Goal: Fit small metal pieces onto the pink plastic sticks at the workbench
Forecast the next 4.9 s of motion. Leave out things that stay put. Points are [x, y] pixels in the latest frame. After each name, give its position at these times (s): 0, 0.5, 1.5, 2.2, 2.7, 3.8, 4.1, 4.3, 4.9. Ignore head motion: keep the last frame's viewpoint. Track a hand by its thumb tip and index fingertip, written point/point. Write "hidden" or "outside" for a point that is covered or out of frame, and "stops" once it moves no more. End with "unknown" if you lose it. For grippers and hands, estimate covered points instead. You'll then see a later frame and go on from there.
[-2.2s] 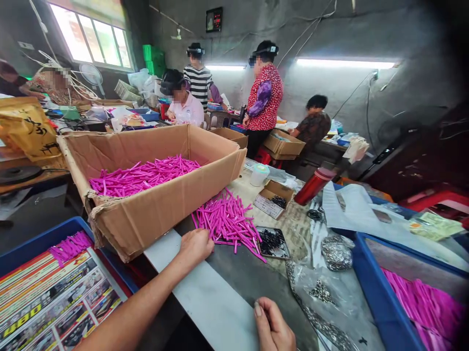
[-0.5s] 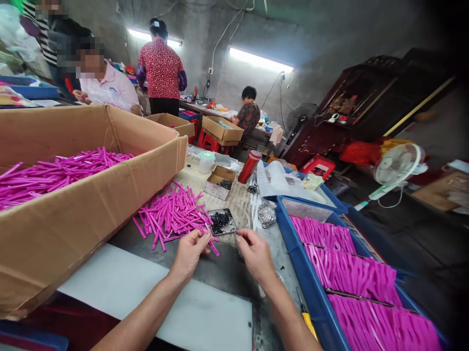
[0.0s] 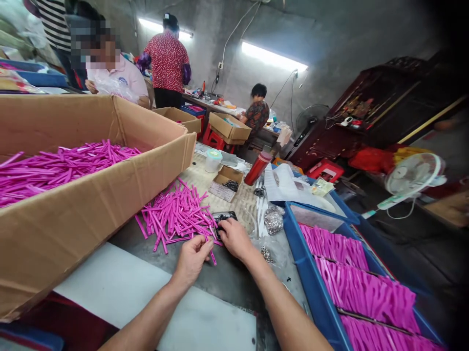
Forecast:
left hand: [214, 241]/[211, 249] [212, 240]/[210, 248] [212, 241]/[210, 250] [213, 241]/[211, 250] [214, 242]/[211, 251] [221, 249]/[219, 255] [220, 251]/[219, 258] [221, 252]/[218, 261] [220, 253]/[216, 262]
right hand: [221, 231]/[217, 228] [228, 227]/[226, 227] [232, 227]/[230, 227] [230, 230]/[227, 231] [232, 227]/[231, 231] [224, 247]/[226, 251] [225, 245]/[226, 250] [226, 245]/[229, 252] [226, 248]/[223, 252]

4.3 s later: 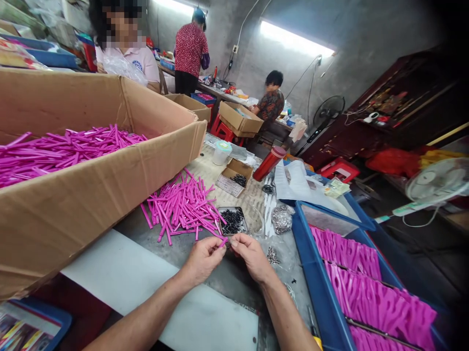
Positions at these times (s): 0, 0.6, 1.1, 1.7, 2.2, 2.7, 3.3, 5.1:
left hand: [226, 248]/[223, 257] [225, 249]/[221, 258] [224, 253]/[222, 263] [228, 251]/[223, 258] [229, 249]/[228, 257] [226, 253]/[231, 254] [226, 254]/[232, 253] [226, 252]/[228, 257]
right hand: [232, 242]/[234, 249] [232, 245]/[228, 249] [230, 255]/[235, 262] [227, 257]/[229, 264] [233, 253]/[235, 259] [234, 247]/[234, 252] [233, 246]/[233, 252] unknown

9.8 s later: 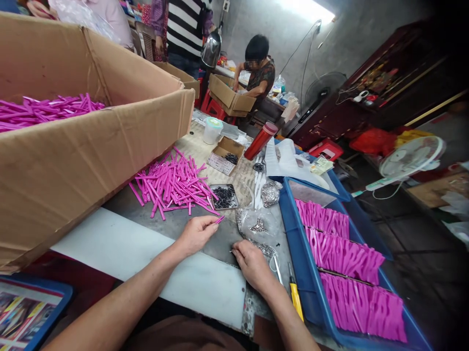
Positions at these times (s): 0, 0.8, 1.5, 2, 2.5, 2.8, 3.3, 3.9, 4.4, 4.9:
pink plastic stick: [218, 221] [218, 221] [218, 221] [218, 220] [218, 221] [219, 222] [224, 222] [244, 242] stops
left hand: [217, 226]/[220, 227] [217, 225]/[221, 227] [217, 226]/[221, 227] [217, 226]/[221, 228] [218, 227]/[222, 228] [218, 227]/[223, 227] [222, 230]/[228, 220] [238, 250]/[247, 239] [241, 253]/[250, 244] [238, 255]/[247, 243]
right hand: [236, 249]/[231, 253] [234, 249]/[230, 252] [235, 250]/[228, 251] [235, 245]/[230, 248] [233, 246]/[228, 249] [234, 245]/[229, 246] [238, 243]/[236, 246] [251, 244]/[248, 247] [252, 247]/[249, 247] [249, 246]/[243, 252]

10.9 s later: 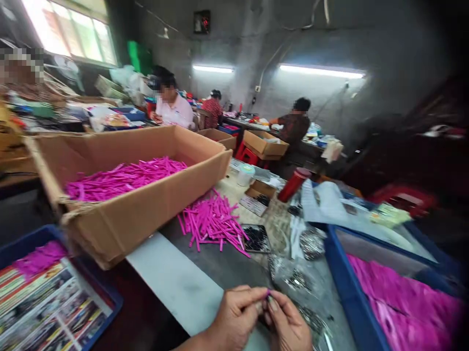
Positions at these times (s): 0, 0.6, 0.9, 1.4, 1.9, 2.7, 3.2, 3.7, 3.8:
left hand: [267, 303]/[276, 307] [262, 306]/[272, 295] stops

